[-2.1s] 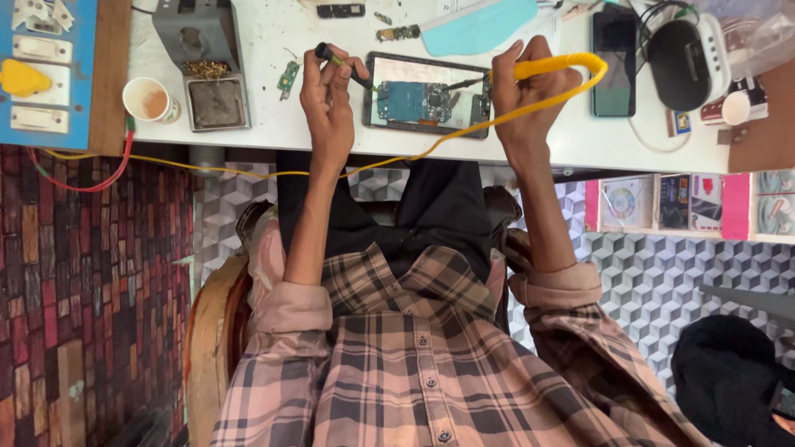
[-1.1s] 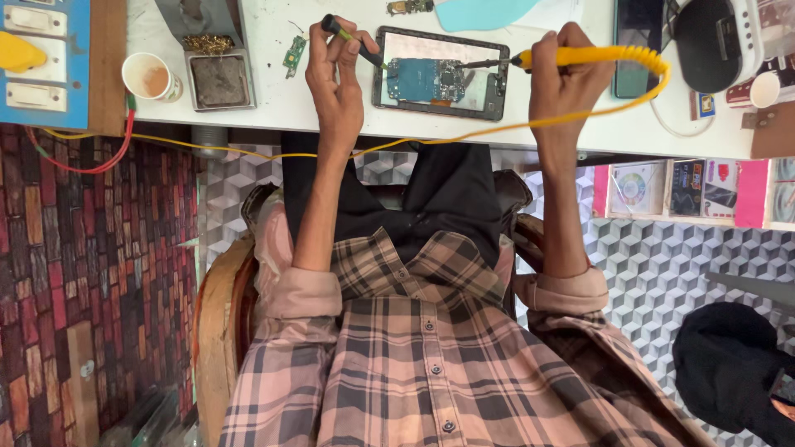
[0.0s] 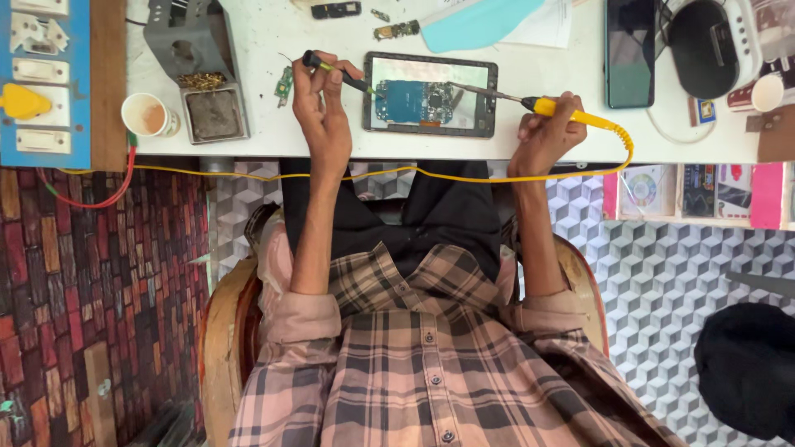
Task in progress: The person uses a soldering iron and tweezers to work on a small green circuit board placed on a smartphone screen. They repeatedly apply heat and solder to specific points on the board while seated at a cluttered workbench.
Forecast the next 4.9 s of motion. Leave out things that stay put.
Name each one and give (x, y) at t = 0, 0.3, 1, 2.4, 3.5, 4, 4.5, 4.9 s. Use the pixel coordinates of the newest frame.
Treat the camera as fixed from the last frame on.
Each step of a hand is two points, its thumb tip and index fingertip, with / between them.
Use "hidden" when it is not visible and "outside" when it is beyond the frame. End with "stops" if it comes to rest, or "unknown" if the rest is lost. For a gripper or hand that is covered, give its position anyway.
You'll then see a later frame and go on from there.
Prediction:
yellow soldering iron: (547, 107) (536, 111) (545, 107) (534, 48) (544, 78) (550, 108) (538, 111) (545, 108)
right hand: (573, 95)/(552, 110) (561, 97)/(545, 116) (573, 95)/(550, 109) (524, 28)/(538, 32) (577, 67)/(559, 78) (584, 98)/(564, 106) (572, 100)/(552, 110) (577, 102)/(556, 109)

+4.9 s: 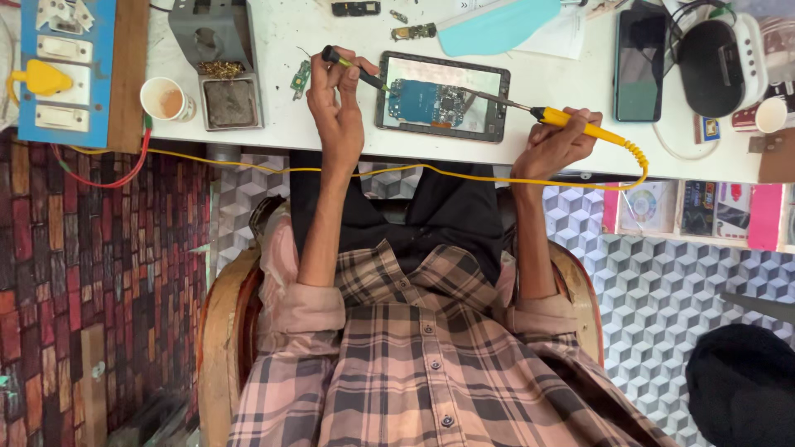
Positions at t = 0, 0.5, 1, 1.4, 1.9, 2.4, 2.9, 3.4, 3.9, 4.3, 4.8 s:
yellow soldering iron: (556, 117) (549, 119) (548, 119) (543, 108) (528, 107) (570, 123) (555, 127) stops
right hand: (589, 113)/(568, 118) (583, 112)/(564, 121) (581, 110)/(563, 121) (543, 78)/(543, 113) (527, 78)/(535, 113) (613, 111)/(582, 123) (595, 117)/(568, 125) stops

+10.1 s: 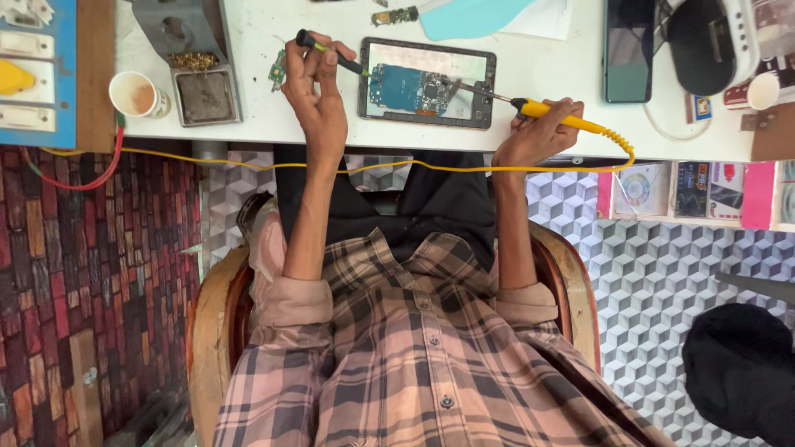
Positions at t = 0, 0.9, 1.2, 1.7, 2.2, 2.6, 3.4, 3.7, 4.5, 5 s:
yellow soldering iron: (535, 109) (549, 95) (563, 79) (557, 74) (547, 74) (552, 90) (554, 93) (553, 92) (541, 92) (535, 92)
left hand: (331, 54)/(331, 44) (335, 45)/(331, 40) (335, 45)/(332, 42) (339, 48)/(339, 47) (335, 51)/(338, 50) (335, 51)/(338, 53) (333, 52)/(336, 47) (336, 54)/(337, 51) (334, 53)/(337, 52) (337, 59)/(340, 62)
right hand: (574, 98)/(549, 109) (591, 86)/(556, 93) (584, 82)/(569, 70) (591, 71)/(564, 67) (580, 67)/(553, 69) (585, 71)/(558, 86) (590, 77)/(561, 90) (591, 75)/(558, 87) (576, 75)/(547, 86) (569, 78)/(541, 87)

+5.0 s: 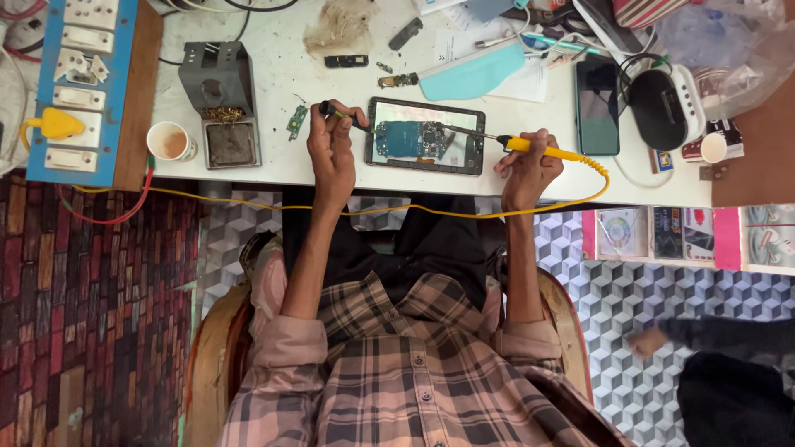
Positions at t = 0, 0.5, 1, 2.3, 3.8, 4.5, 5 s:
yellow soldering iron: (518, 144) (513, 145) (512, 146) (499, 108) (514, 166) (512, 169) (505, 154)
right hand: (546, 133)/(522, 140) (539, 132)/(518, 142) (540, 131)/(518, 142) (471, 104)/(483, 111) (539, 153)/(525, 165) (535, 155)/(525, 166) (497, 132)/(506, 156)

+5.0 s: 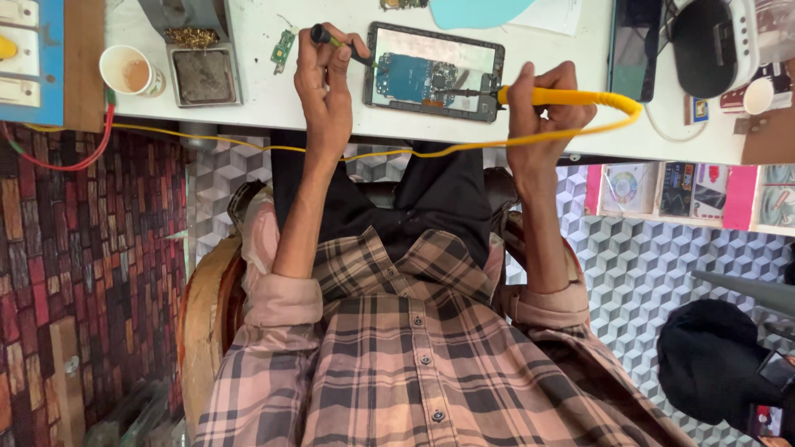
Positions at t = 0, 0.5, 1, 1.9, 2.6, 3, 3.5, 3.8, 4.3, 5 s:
yellow soldering iron: (532, 96) (518, 75) (516, 55) (530, 114) (554, 118) stops
left hand: (345, 48)/(349, 46) (342, 47)/(345, 43) (342, 45)/(345, 41) (341, 40)/(340, 35) (344, 48)/(344, 44) (344, 48)/(345, 43) (343, 47)/(345, 45) (342, 46)/(345, 42) (348, 46)/(346, 41) (346, 51)/(342, 23)
right hand: (526, 66)/(532, 98) (495, 59)/(509, 72) (490, 39)/(503, 57) (530, 105)/(532, 110) (586, 108)/(566, 115) (582, 114)/(567, 118) stops

